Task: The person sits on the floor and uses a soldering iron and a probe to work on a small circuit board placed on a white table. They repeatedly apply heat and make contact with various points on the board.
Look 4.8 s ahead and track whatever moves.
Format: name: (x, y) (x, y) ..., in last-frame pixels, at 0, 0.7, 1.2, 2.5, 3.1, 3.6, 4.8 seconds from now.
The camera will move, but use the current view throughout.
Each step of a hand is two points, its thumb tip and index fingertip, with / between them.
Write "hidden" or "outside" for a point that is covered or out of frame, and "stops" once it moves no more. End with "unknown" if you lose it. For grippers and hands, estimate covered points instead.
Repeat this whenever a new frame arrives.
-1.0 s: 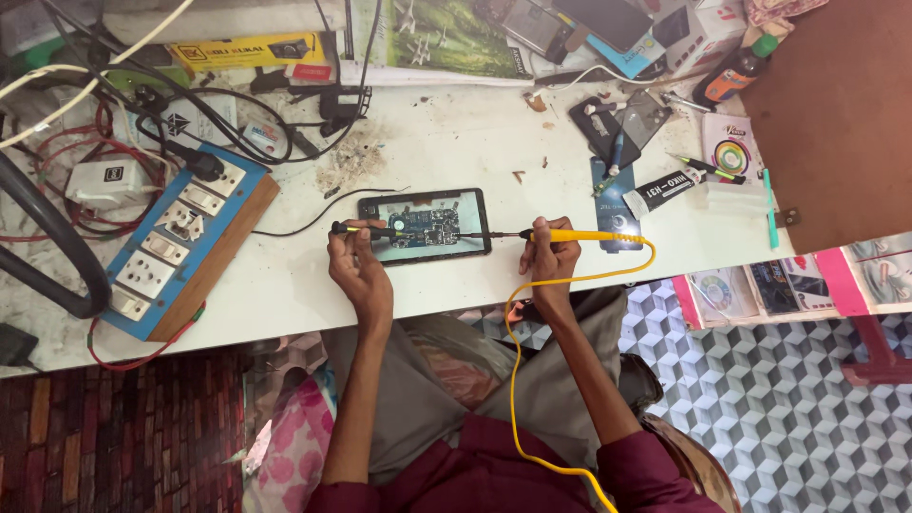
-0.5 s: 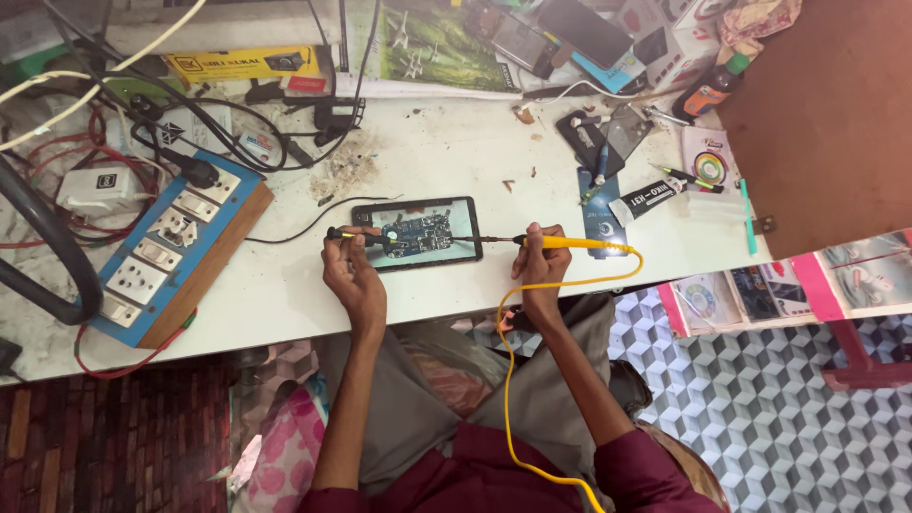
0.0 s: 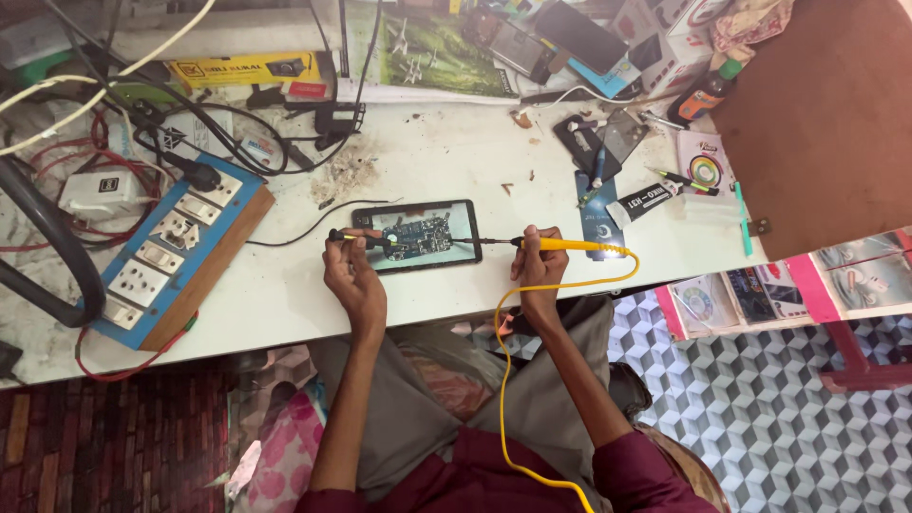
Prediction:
yellow soldering iron: (549, 244) (521, 233) (534, 243) (551, 252) stops
right hand: (533, 229)/(530, 245) (489, 218)/(507, 241) (514, 222)/(520, 251) (533, 234)/(529, 253) stops

